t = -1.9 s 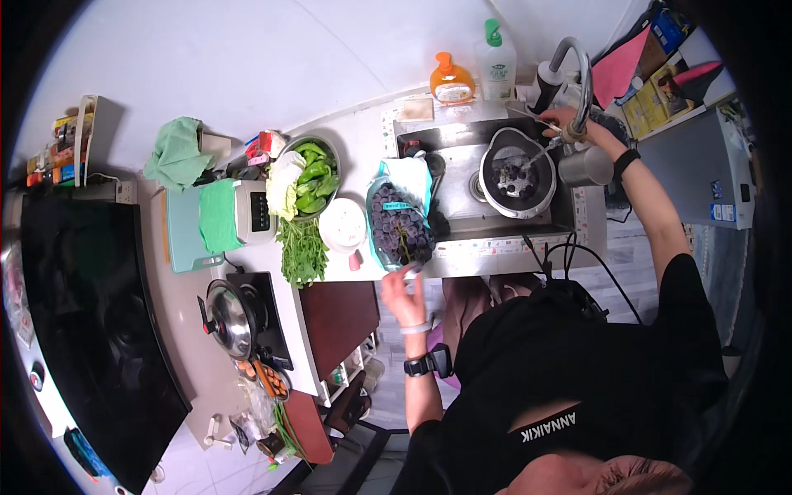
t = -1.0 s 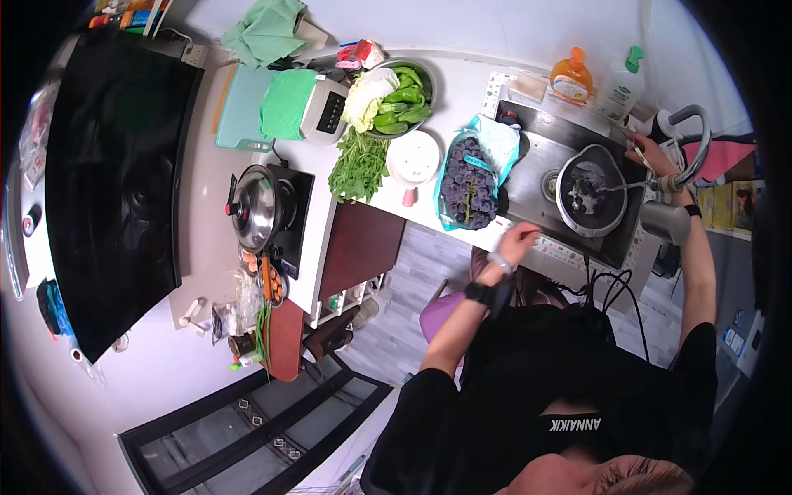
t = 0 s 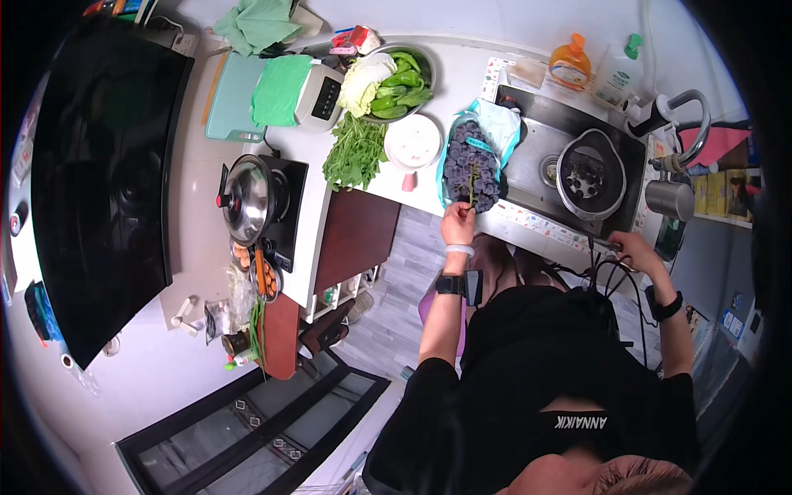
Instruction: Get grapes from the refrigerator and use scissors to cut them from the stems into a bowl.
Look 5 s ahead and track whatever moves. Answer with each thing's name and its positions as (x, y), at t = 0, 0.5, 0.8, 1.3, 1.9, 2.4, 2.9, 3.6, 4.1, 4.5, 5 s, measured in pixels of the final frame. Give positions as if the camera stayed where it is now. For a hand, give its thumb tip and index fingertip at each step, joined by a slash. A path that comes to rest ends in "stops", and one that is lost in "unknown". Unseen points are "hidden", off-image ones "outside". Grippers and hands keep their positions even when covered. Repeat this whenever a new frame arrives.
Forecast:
metal scissors: (599, 240) (511, 181) (504, 177) (492, 182) (493, 185) (497, 185) (525, 184) (563, 207) (590, 217) (618, 222) (646, 258)
small cluster of dark grapes: hidden hidden hidden hidden hidden (489, 201) (492, 201) (490, 205) (528, 201) (552, 191) (609, 226)
left hand: (471, 210)/(467, 209) (477, 210)/(476, 207) (480, 209)/(478, 205) (475, 206)/(474, 205) (478, 206)/(477, 208) (481, 210)/(476, 209) (483, 205)/(481, 203) (486, 215)/(484, 210) (520, 211)/(519, 206) (548, 193)/(546, 192) (600, 229)/(600, 227)
right hand: (617, 257)/(614, 244) (528, 181)/(522, 172) (523, 178)/(516, 169) (511, 183)/(504, 173) (515, 185)/(508, 176) (518, 180)/(513, 175) (541, 196)/(539, 187) (561, 223)/(564, 217) (581, 225)/(581, 216) (621, 224)/(603, 221) (644, 254)/(632, 250)

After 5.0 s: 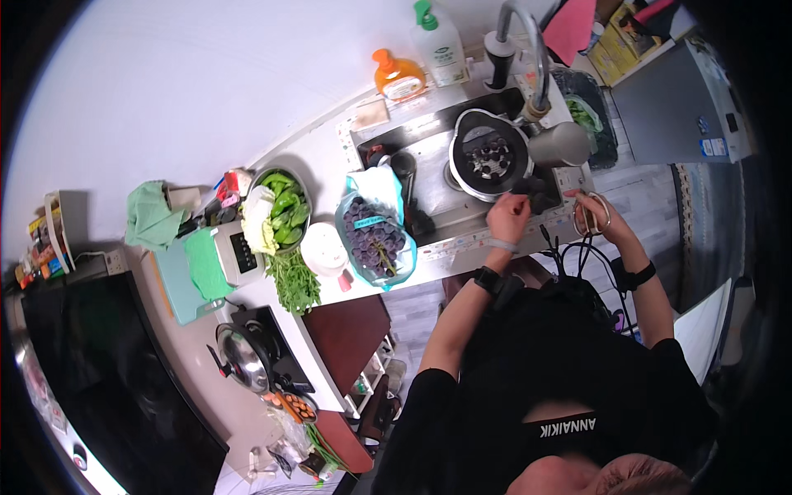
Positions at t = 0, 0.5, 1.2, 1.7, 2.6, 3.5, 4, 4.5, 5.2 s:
metal scissors: (584, 194) (620, 217) (547, 203) (431, 255) (454, 242) (487, 230) (489, 230) (503, 225) (520, 211)
small cluster of dark grapes: (531, 193) (581, 202) hidden hidden hidden hidden hidden (574, 202) (574, 202)
single dark grape: hidden hidden hidden hidden hidden hidden hidden (398, 263) (474, 193)
left hand: (525, 202)/(523, 200) (573, 209)/(571, 205) (444, 249)/(442, 253) (405, 269)/(390, 271) (418, 259)/(394, 263) (415, 264)/(396, 264) (411, 263)/(400, 259) (412, 265)/(403, 262) (483, 197)/(470, 187)
right hand: (579, 194)/(567, 196) (615, 220)/(603, 217) (552, 222)/(553, 209) (433, 273)/(447, 258) (453, 259)/(465, 244) (488, 245)/(496, 237) (484, 244)/(494, 238) (501, 237)/(507, 234) (519, 224)/(521, 222)

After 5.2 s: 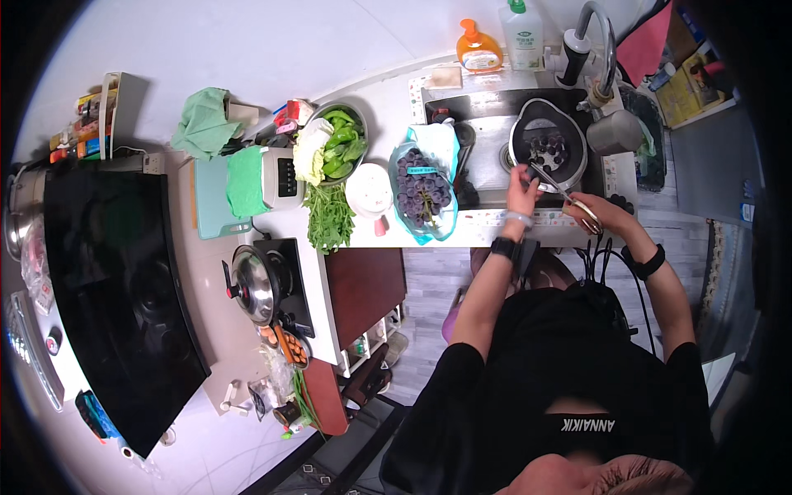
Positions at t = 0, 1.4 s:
metal scissors: (569, 199) (528, 189)
left hand: (536, 180)/(527, 168) (442, 218)/(437, 224)
right hand: (566, 210)/(568, 211) (527, 198)/(530, 197)

